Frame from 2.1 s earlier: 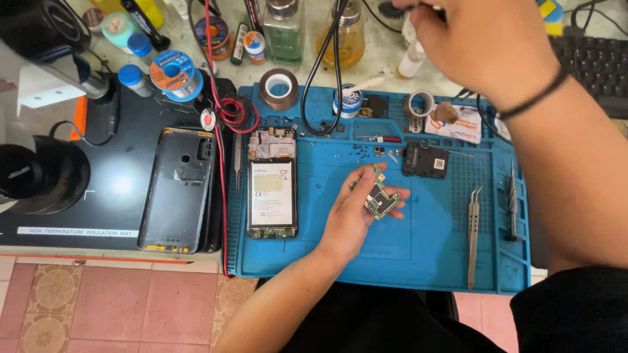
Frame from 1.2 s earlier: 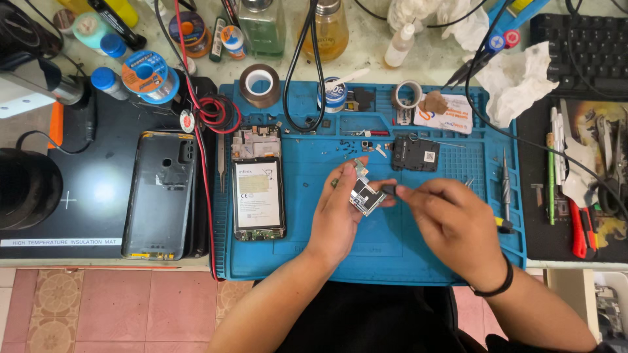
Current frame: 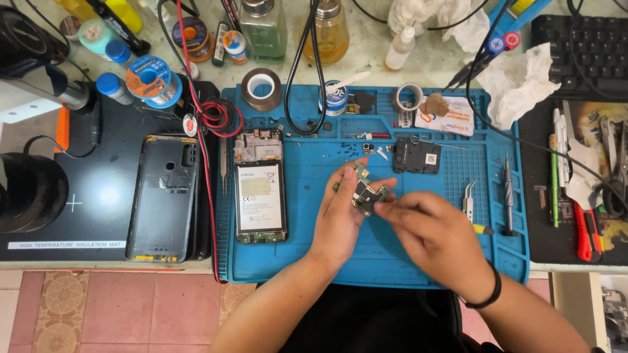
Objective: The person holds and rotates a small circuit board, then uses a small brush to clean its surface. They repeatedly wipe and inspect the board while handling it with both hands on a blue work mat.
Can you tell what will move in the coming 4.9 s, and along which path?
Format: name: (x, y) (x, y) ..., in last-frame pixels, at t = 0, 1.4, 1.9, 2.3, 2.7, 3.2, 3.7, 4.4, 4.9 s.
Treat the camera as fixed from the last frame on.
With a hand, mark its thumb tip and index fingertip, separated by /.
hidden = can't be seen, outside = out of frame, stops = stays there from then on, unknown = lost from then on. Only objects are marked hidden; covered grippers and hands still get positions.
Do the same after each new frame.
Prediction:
small green circuit board: (365, 196) (374, 195) (362, 188) (364, 186) (361, 185) (363, 187) (365, 187) (398, 185) (375, 198)
small black brush with yellow handle: (378, 207) (414, 189) (369, 210) (358, 214) (382, 190) (367, 206) (355, 220) (442, 217) (412, 204)
left hand: (345, 170)/(365, 159) (361, 175)/(380, 163) (338, 165)/(361, 159) (338, 168)/(361, 158) (337, 168)/(357, 158) (336, 169)/(359, 154) (337, 171)/(358, 147) (379, 190)/(387, 160) (359, 181)/(385, 168)
right hand: (394, 216)/(381, 203) (414, 204)/(407, 170) (393, 218)/(388, 207) (382, 216)/(376, 205) (387, 220)/(382, 209) (376, 224)/(369, 213) (377, 226)/(373, 214) (420, 204)/(426, 201) (397, 208)/(400, 201)

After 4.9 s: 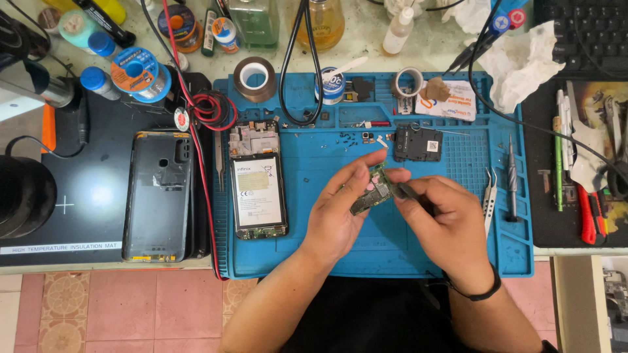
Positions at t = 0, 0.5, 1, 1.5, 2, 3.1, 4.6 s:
small green circuit board: (374, 190) (354, 176) (349, 177) (348, 181) (353, 181) (352, 184) (353, 187)
small black brush with yellow handle: (412, 195) (402, 191) (374, 184) (387, 177) (393, 178) hidden (388, 183)
left hand: (357, 173)/(384, 158) (330, 153)/(351, 141) (308, 154)/(352, 150) (306, 154)/(349, 159) (310, 156)/(353, 160) (313, 156)/(353, 162) (311, 152)/(355, 166)
right hand: (397, 199)/(400, 192) (406, 200)/(404, 179) (371, 207)/(372, 199) (382, 200)/(385, 195) (384, 199)/(389, 195) unknown

